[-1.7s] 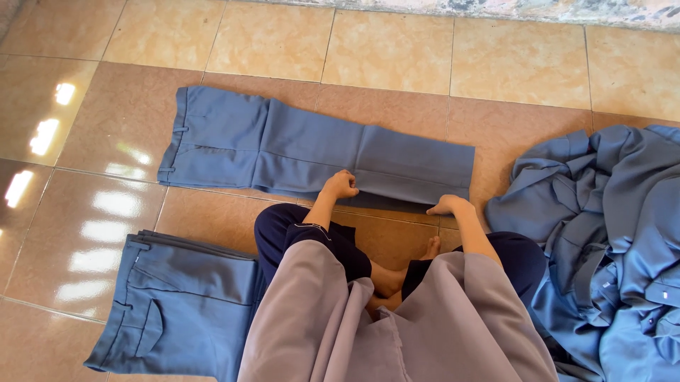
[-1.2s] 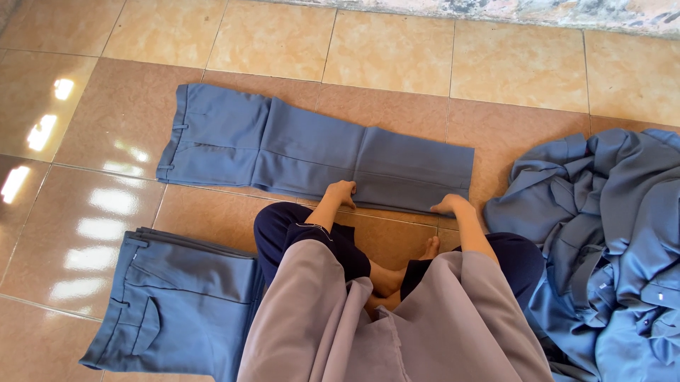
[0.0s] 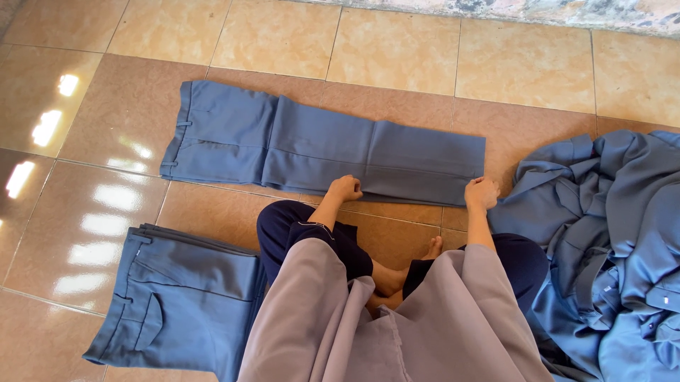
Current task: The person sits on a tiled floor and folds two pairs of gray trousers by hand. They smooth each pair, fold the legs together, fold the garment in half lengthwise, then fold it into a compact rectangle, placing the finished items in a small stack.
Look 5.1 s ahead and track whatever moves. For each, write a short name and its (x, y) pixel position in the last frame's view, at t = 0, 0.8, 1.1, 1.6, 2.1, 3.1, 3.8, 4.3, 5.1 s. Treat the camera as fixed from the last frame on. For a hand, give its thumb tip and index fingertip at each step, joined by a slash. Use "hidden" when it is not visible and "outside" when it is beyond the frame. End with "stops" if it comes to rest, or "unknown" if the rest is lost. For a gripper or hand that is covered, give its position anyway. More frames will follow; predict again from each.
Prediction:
gray-blue trousers: (319, 145) (319, 148) (320, 148) (323, 149) (311, 148) (291, 146) (290, 146) (312, 147) (349, 156)
left hand: (360, 193)/(356, 192) (359, 201)/(357, 199) (367, 198)/(360, 192) (367, 194)/(360, 185) (383, 184)/(386, 172) (320, 166)/(300, 153) (349, 195)/(334, 171) (353, 170)/(339, 168) (358, 181)/(351, 182)
right hand: (476, 181)/(477, 184) (467, 194)/(486, 193) (489, 175)/(506, 177) (468, 170)/(474, 161) (391, 192)/(393, 192) (389, 203)/(397, 182) (399, 183)/(389, 187) (437, 169)/(423, 176) (451, 185)/(458, 188)

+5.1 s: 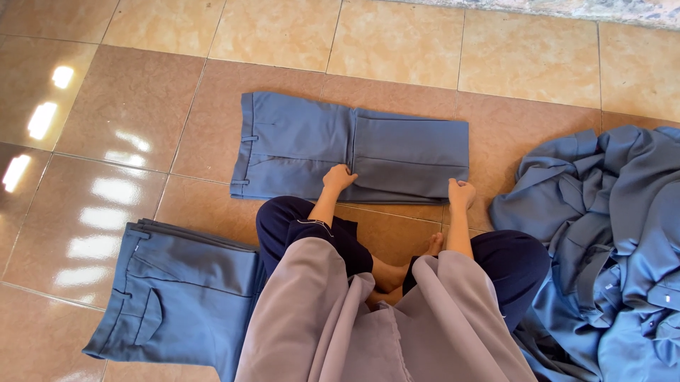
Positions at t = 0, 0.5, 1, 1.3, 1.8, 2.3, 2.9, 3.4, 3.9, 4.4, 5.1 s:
gray-blue trousers: (348, 150) (354, 149) (422, 160) (406, 159) (394, 161) (388, 161) (371, 158) (369, 156) (382, 154) (387, 161) (391, 159)
left hand: (357, 175)/(350, 176) (347, 181)/(331, 163) (358, 171)/(355, 163) (353, 175)/(332, 166) (372, 167)/(363, 156) (389, 186)/(386, 179) (318, 159)/(314, 150) (365, 212)/(347, 171) (342, 163)/(328, 143) (370, 209)/(341, 191) (361, 174)/(339, 155)
right hand: (451, 180)/(458, 183) (469, 182)/(490, 173) (567, 176)/(578, 174) (499, 161)/(506, 154) (409, 178)/(416, 176) (382, 198)/(382, 195) (398, 190)/(407, 176) (421, 206)/(406, 175) (378, 213)/(381, 203) (418, 196)/(442, 178) (402, 194)/(420, 180)

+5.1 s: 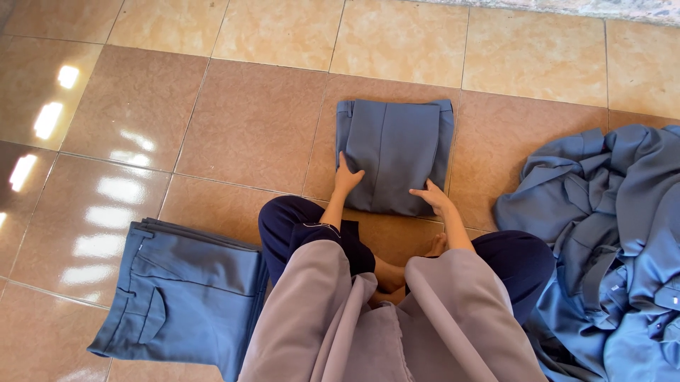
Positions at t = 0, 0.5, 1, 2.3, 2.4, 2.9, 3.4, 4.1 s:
gray-blue trousers: (393, 155) (393, 156) (393, 149) (387, 153) (387, 153) (387, 156) (410, 153) (391, 157)
left hand: (363, 171)/(341, 151) (361, 187)/(353, 182) (353, 174)/(342, 170) (351, 189)/(344, 186) (346, 190)/(339, 187) (378, 190)/(362, 165) (397, 214)/(405, 178) (402, 218)/(404, 226)
right hand: (404, 190)/(422, 176) (421, 187)/(431, 181) (413, 192)/(424, 186) (417, 195)/(426, 185) (417, 193)/(425, 184) (422, 191)/(442, 187) (430, 172)/(441, 148) (367, 186)/(372, 184)

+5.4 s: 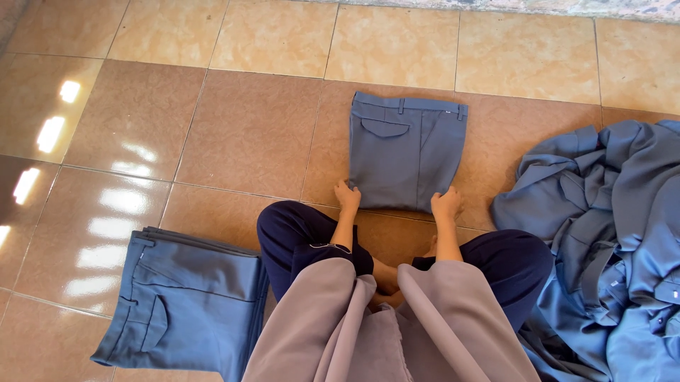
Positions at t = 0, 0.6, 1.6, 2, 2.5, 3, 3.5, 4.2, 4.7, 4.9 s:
gray-blue trousers: (406, 152) (403, 157) (404, 158) (405, 159) (399, 167) (399, 171) (400, 175) (365, 159) (242, 203) (203, 234)
left hand: (356, 189)/(346, 179) (350, 188)/(344, 182) (360, 186)/(350, 188) (350, 186)/(345, 187) (349, 193)/(337, 188) (351, 182)/(346, 183) (356, 171)/(354, 173) (303, 168)/(304, 170) (166, 250)/(185, 246) (135, 298)/(155, 288)
right hand: (440, 195)/(446, 191) (442, 200)/(446, 199) (431, 194)/(444, 194) (445, 191)/(450, 195) (434, 194)/(450, 192) (429, 188)/(441, 189) (427, 180)/(434, 181) (408, 161)/(417, 155) (293, 185)/(299, 170) (249, 210)/(250, 194)

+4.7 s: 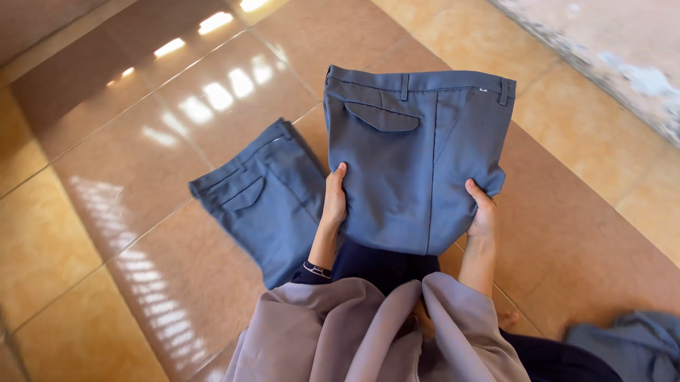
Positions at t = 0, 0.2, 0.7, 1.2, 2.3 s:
gray-blue trousers: (414, 159) (364, 159) (263, 179) (272, 194) (269, 195)
left hand: (349, 151)/(343, 157) (293, 167)/(295, 170) (215, 219)/(225, 219) (247, 231)/(235, 230) (273, 220)/(252, 210)
right hand: (469, 177)/(474, 168) (420, 169)/(423, 157) (303, 164)/(310, 154) (322, 188)/(332, 180) (290, 204)/(290, 180)

